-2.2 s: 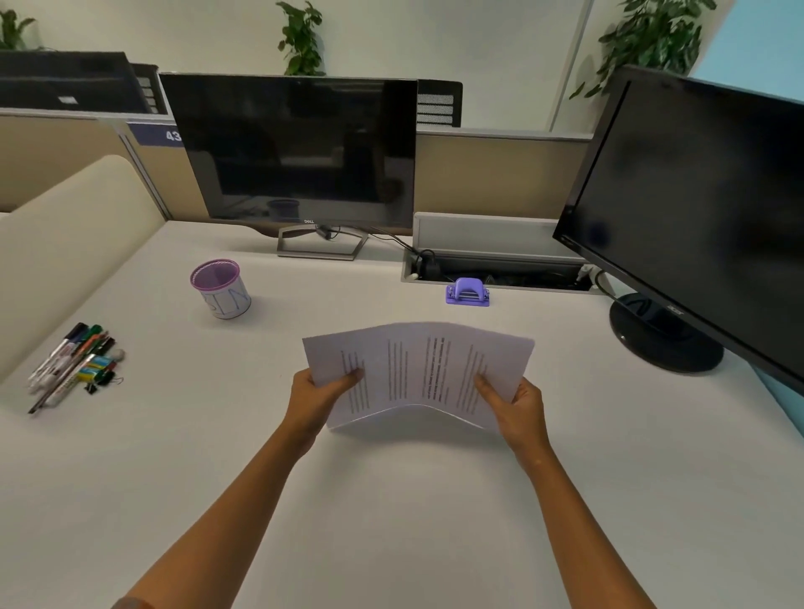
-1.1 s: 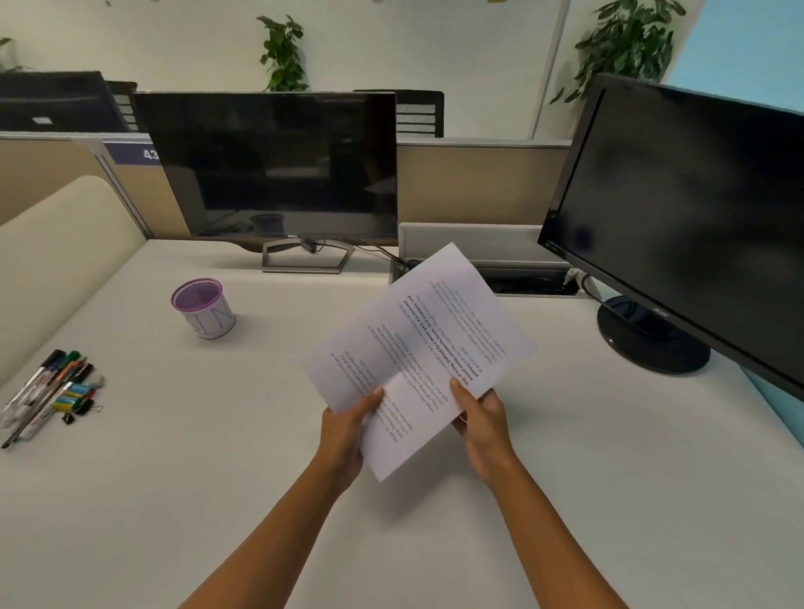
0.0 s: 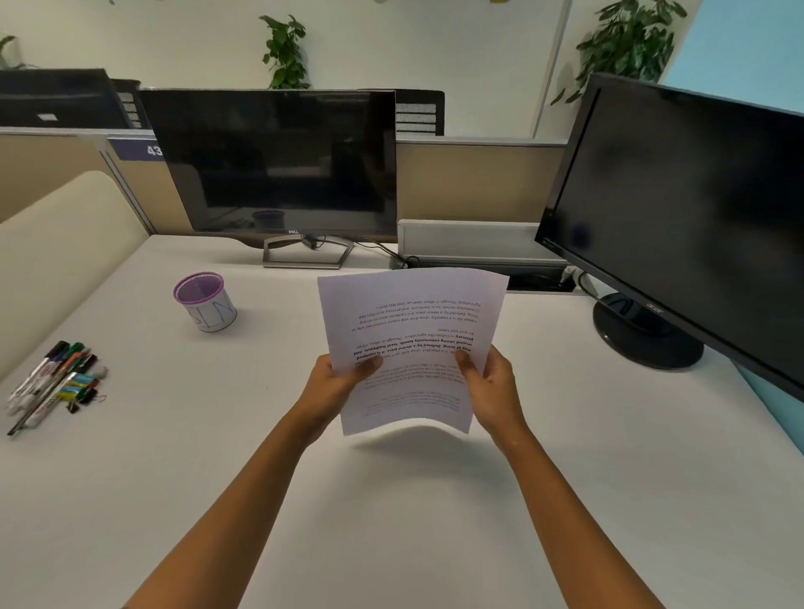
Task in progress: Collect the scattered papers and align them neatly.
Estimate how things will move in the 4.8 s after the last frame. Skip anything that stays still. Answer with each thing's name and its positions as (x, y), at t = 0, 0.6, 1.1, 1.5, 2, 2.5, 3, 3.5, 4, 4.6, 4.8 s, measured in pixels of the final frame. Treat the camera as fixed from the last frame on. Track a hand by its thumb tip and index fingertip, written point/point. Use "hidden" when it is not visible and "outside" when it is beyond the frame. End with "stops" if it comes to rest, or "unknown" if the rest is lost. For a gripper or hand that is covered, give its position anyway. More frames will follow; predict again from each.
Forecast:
stack of printed white papers: (411, 348) (414, 357) (379, 329) (376, 324) (400, 372) (403, 371) (403, 381) (403, 383) (401, 352) (404, 366) (413, 386)
left hand: (380, 359)/(383, 343) (385, 367)/(385, 345) (367, 354)/(362, 334) (367, 355)/(354, 329) (236, 342)/(305, 354) (345, 390)/(340, 371) (342, 394)/(337, 374) (349, 398)/(343, 382) (369, 387)/(355, 374) (392, 404)/(376, 397) (378, 410)/(360, 405)
right hand: (458, 350)/(453, 338) (452, 369)/(448, 356) (458, 378)/(474, 359) (428, 383)/(438, 362) (465, 391)/(464, 378) (471, 384)/(474, 368) (473, 391)/(475, 378) (466, 394)/(476, 378) (449, 385)/(448, 385) (450, 372)/(447, 366) (459, 381)/(457, 378)

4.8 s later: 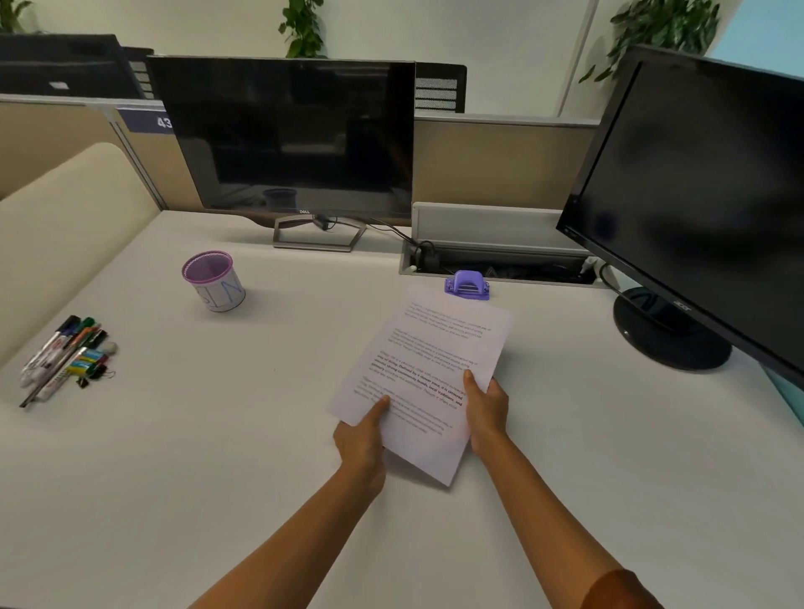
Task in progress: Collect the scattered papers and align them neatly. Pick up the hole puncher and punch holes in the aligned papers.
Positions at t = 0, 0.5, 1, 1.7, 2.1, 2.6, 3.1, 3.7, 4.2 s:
stack of printed white papers: (422, 377) (440, 396) (441, 397) (442, 388) (442, 387) (439, 389) stops
purple hole puncher: (467, 285) (467, 285) (467, 285) (480, 284) (474, 290) (444, 260) (363, 311) (342, 378) (346, 386)
left hand: (385, 400)/(367, 394) (353, 373)/(348, 359) (422, 330)/(428, 321) (474, 293)/(476, 265) (463, 293)/(462, 269) (431, 282)/(430, 257) (356, 311)/(343, 306) (340, 375)/(324, 376) (348, 370)/(328, 374)

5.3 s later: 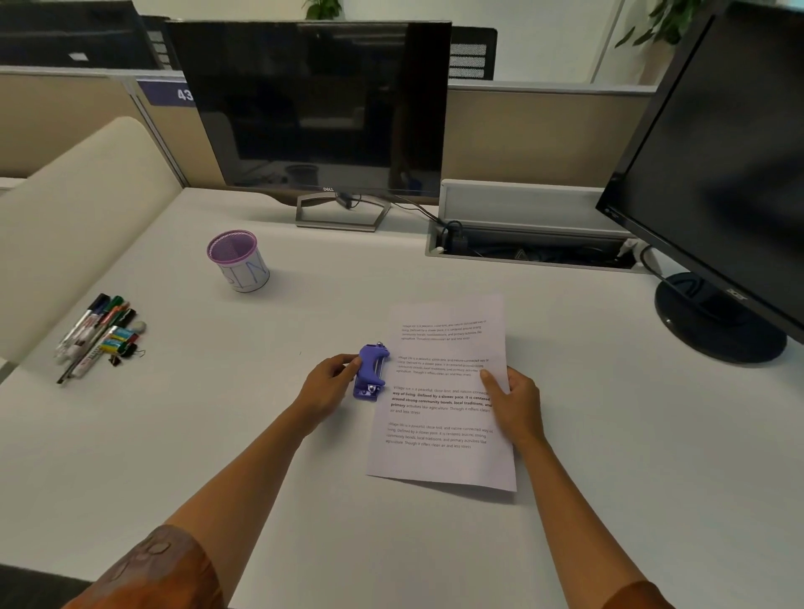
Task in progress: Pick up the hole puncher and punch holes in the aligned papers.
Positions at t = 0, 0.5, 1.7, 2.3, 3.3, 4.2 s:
left hand: (354, 359)/(360, 360) (358, 358)/(361, 359) (353, 337)/(358, 343) (381, 311)/(363, 308) (383, 317)/(365, 309) (392, 319)/(365, 304)

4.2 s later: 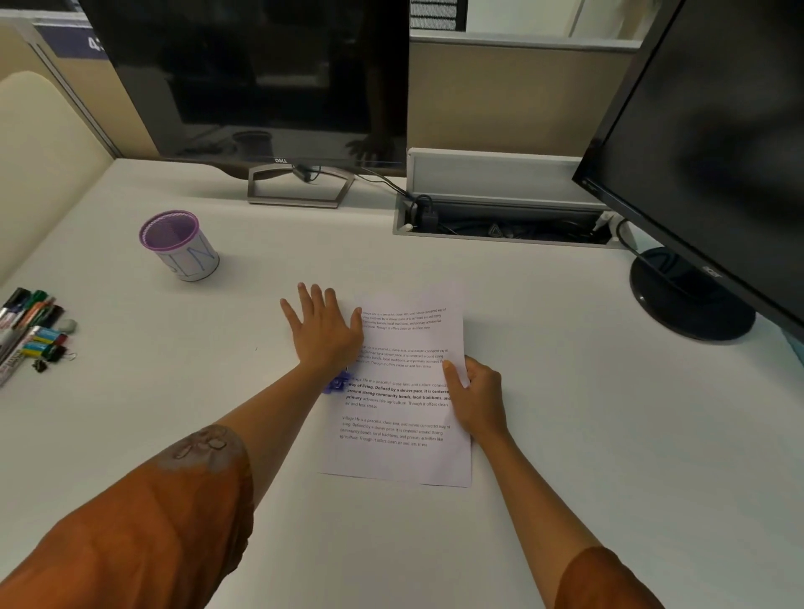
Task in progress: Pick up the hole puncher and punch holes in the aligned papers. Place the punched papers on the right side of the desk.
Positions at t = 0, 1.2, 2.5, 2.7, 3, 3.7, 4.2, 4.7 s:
stack of printed white papers: (398, 380) (403, 386) (410, 310) (408, 309) (395, 270) (413, 337) (424, 341) (432, 333)
purple hole puncher: (335, 375) (268, 368) stops
left hand: (356, 308)/(327, 292) (357, 352)/(345, 326) (381, 323)/(374, 302) (378, 324)/(370, 307) (382, 307)/(372, 284) (242, 275)/(314, 284) (349, 324)/(352, 318) (362, 332)/(356, 316)
right hand: (448, 362)/(441, 364) (445, 361)/(439, 365) (457, 328)/(456, 314) (452, 348)/(464, 329) (456, 349)/(480, 324) (481, 356)/(481, 342) (493, 339)/(495, 335) (491, 348)/(499, 334)

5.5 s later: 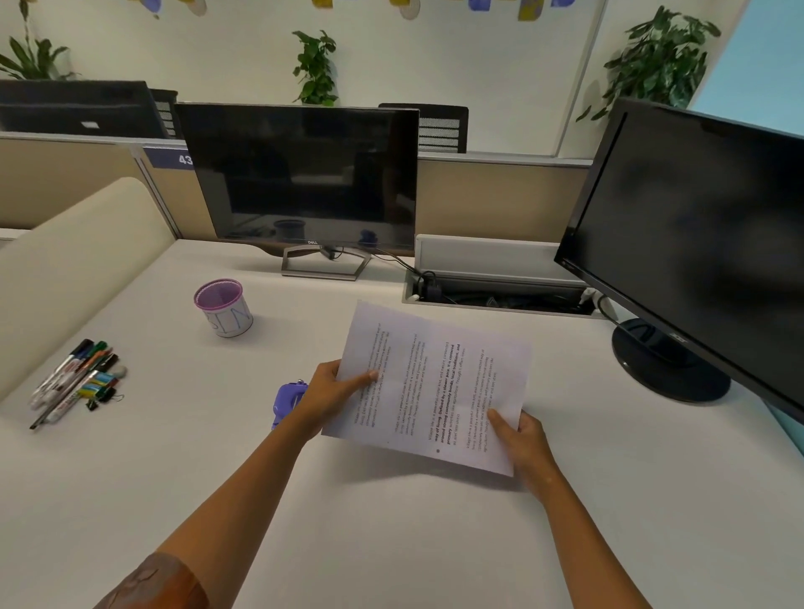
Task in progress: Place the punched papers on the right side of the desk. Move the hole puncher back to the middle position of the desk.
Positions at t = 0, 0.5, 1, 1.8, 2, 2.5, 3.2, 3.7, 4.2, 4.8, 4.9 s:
stack of printed white papers: (430, 389) (503, 370) (578, 410) stops
purple hole puncher: (288, 403) (288, 403) (288, 403) (288, 403) (288, 403) (288, 403) (288, 404) (288, 406) (262, 397) (254, 397) (254, 397)
left hand: (375, 371)/(374, 371) (426, 415)/(405, 388) (446, 468)/(418, 395) (445, 468)/(419, 396) (445, 468)/(419, 396) (406, 451)/(395, 408) (295, 400)/(279, 400) (289, 401)/(281, 415) (261, 389)/(255, 399) (259, 388)/(244, 377) (272, 391)/(262, 376)
right hand: (490, 413)/(486, 408) (531, 418)/(534, 412) (590, 456)/(594, 463) (580, 467)/(633, 501) (569, 462)/(625, 487) (463, 413)/(492, 407) (368, 420)/(386, 400) (372, 419)/(389, 401) stops

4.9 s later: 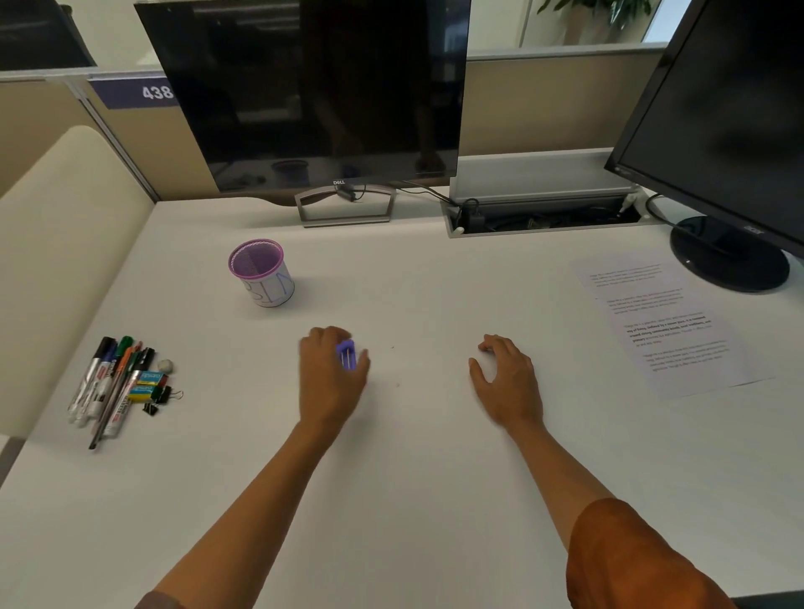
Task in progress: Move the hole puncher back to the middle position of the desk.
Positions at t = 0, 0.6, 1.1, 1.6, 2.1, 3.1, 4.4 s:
left hand: (365, 355)/(350, 341) (399, 383)/(394, 382) (393, 382)/(393, 385) (392, 386)/(393, 390) (393, 386)/(393, 388) (247, 265)/(245, 267) (308, 332)/(307, 312)
right hand: (475, 363)/(480, 349) (475, 363)/(481, 349) (475, 362)/(480, 348) (446, 360)/(443, 350) (388, 351)/(392, 343) (414, 337)/(410, 338) (305, 260)/(309, 256)

